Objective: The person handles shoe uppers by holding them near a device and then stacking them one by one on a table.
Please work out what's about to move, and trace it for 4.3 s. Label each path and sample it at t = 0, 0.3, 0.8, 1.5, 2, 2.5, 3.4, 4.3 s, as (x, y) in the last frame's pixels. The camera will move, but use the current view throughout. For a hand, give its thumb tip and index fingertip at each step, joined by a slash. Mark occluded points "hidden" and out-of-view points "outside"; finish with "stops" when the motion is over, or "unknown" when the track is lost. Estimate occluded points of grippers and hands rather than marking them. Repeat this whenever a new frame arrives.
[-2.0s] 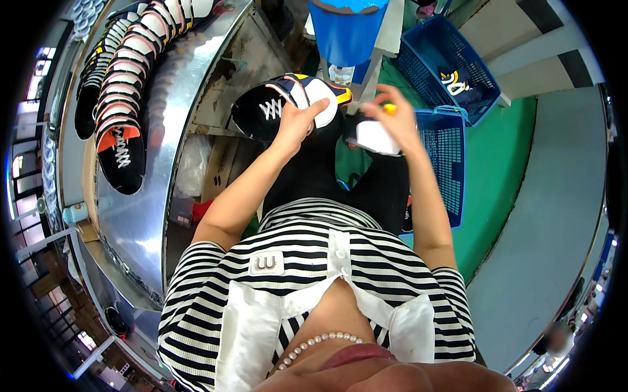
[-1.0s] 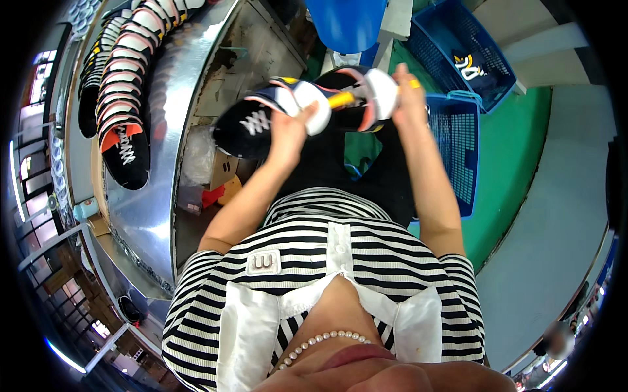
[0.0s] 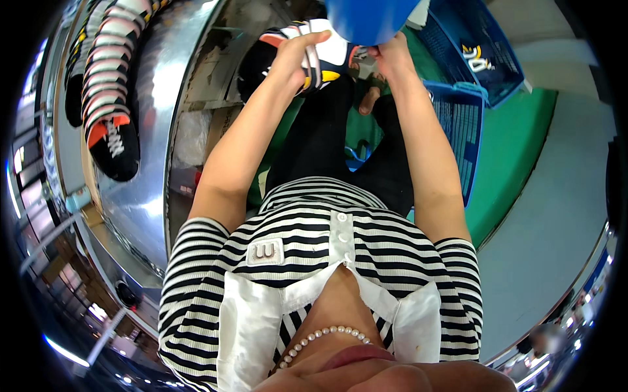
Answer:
small bunch of black, navy and white shoe uppers: (296, 59) (221, 98) (110, 152) (107, 163) stops
long nested stack of shoe uppers: (422, 112) (422, 112) (422, 112) (422, 134) (429, 134) (413, 135) (419, 124) (413, 127)
left hand: (330, 38)/(331, 37) (225, 67)/(228, 62) (116, 108)/(115, 113) (249, 121)/(247, 106) (427, 113)/(435, 99) (416, 110)/(426, 98) stops
right hand: (375, 30)/(375, 32) (408, 56)/(405, 57) (442, 140)/(441, 141) (409, 189)/(410, 189) (412, 179)/(420, 176) (406, 171)/(414, 164) (411, 159)/(426, 151) (406, 159)/(415, 157)

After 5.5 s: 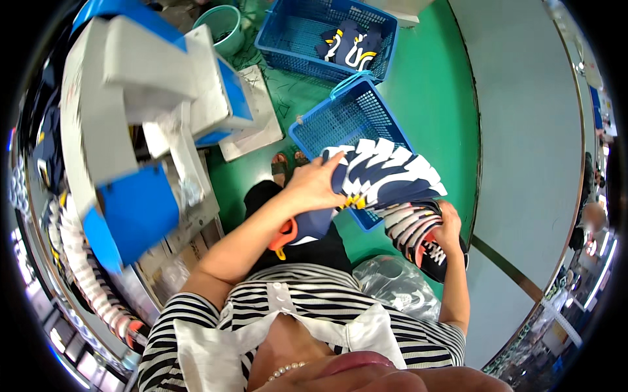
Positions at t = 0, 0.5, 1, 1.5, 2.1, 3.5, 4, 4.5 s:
long nested stack of shoe uppers: (381, 184) (344, 262) (282, 250) (277, 217) (354, 211) (273, 247) (278, 248) (268, 267)
small bunch of black, navy and white shoe uppers: hidden hidden hidden hidden hidden (250, 285) (235, 315) (184, 280)
left hand: (338, 200)/(338, 154) (316, 297)/(294, 262) (213, 290)/(232, 271) (242, 272)/(239, 243) (251, 198)/(278, 190) (294, 283)/(269, 261) (256, 323)/(252, 293) (189, 289)/(187, 261)
right hand: (433, 219)/(434, 206) (424, 265)/(415, 248) (368, 232)/(353, 220) (326, 213)/(313, 190) (312, 255)/(294, 229) (296, 255)/(283, 238) (250, 272)/(245, 257) (183, 245)/(182, 234)

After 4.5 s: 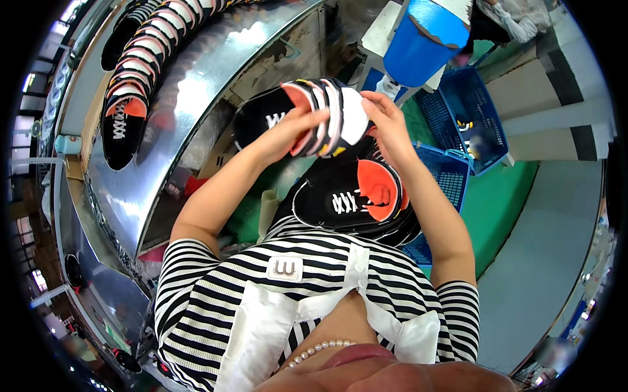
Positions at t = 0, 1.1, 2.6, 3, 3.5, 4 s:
small bunch of black, navy and white shoe uppers: (304, 120) (358, 100) (350, 86) (359, 96) (363, 90) (349, 102)
left hand: (329, 125)/(334, 113) (374, 90)/(373, 95) (371, 100)/(368, 89) (373, 82)/(373, 82) (374, 85)/(374, 76) (332, 70)/(331, 68)
right hand: (366, 102)/(361, 97) (389, 102)/(380, 103) (388, 99)/(387, 99) (390, 94)/(388, 97) (393, 92)/(389, 97) (413, 98)/(403, 103)

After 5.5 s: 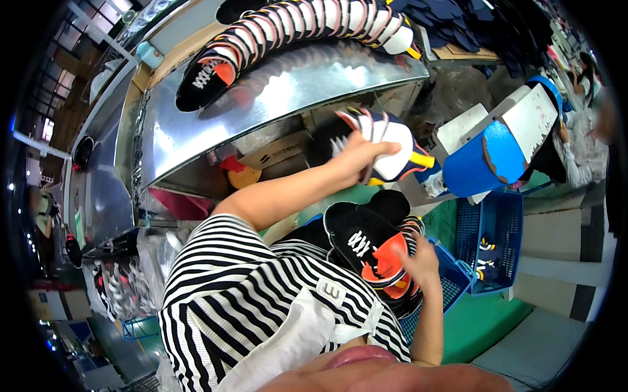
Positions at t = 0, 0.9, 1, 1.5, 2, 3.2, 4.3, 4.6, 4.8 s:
long nested stack of shoe uppers: (383, 253) (383, 263) (393, 281) stops
small bunch of black, navy and white shoe uppers: (373, 147) (201, 105) stops
small bunch of black, navy and white shoe uppers: hidden (360, 248) (363, 251) (366, 225) (363, 221) (419, 208) (420, 164) (412, 181) (349, 173)
left hand: (393, 145)/(389, 136) (258, 127)/(255, 116) (327, 201)/(342, 195) (396, 247)/(394, 250) (384, 221)/(390, 221) (434, 171)/(437, 177) (436, 175)/(435, 172) (427, 167)/(430, 174) (365, 170)/(367, 163)
right hand: (400, 246)/(414, 234) (397, 258)/(406, 246) (399, 245)/(409, 234) (408, 231)/(414, 225) (419, 209)/(416, 209) (448, 193)/(446, 197) (449, 194)/(446, 196) (439, 218)/(438, 216) (412, 280)/(426, 260)

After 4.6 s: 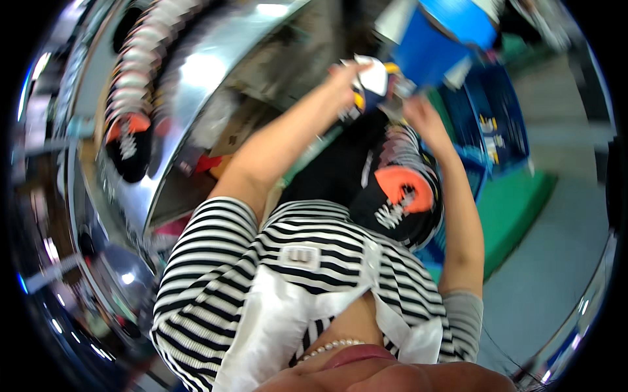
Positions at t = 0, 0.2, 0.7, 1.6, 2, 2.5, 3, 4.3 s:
small bunch of black, navy and white shoe uppers: (361, 86) (270, 116) (130, 152) stops
small bunch of black, navy and white shoe uppers: hidden hidden hidden (301, 167) (309, 129) (361, 111) (375, 110) (371, 92)
left hand: (373, 65)/(381, 71) (291, 102)/(293, 93) (136, 112)/(143, 116) (332, 124)/(343, 117) (299, 74)/(318, 73) (379, 80)/(381, 83) (360, 43)/(372, 49) (372, 72)/(375, 69)
right hand: (412, 114)/(411, 111) (412, 188)/(419, 162) (411, 185)/(414, 156) (371, 125)/(395, 106) (388, 102)/(392, 100) (397, 95)/(388, 98) (421, 89)/(409, 95) (399, 83)/(398, 89)

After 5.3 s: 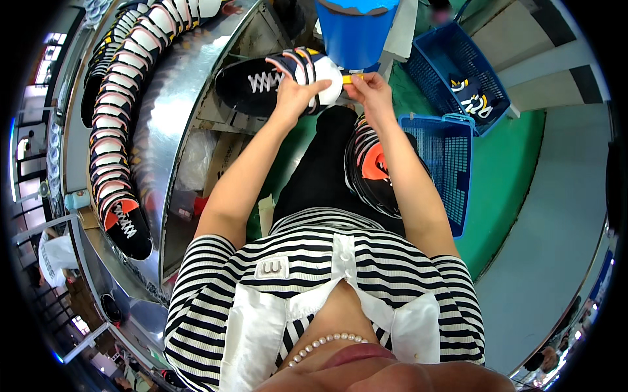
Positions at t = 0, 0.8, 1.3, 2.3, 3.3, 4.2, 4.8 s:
long nested stack of shoe uppers: (378, 167) (378, 167) (390, 164) (373, 166) stops
small bunch of black, navy and white shoe uppers: (283, 83) (234, 119) (160, 80) (155, 82) stops
small bunch of black, navy and white shoe uppers: hidden hidden hidden (331, 134) (314, 105) (319, 107) (286, 89)
left hand: (326, 86)/(320, 77) (263, 85)/(259, 77) (180, 50)/(177, 50) (352, 142)/(355, 124) (326, 78)/(330, 85) (277, 64)/(285, 63) (317, 88)/(315, 81)
right hand: (354, 76)/(356, 80) (386, 125)/(388, 112) (391, 155)/(394, 133) (397, 131)/(425, 92) (348, 84)/(346, 92) (405, 85)/(394, 90) (351, 93)/(354, 89)

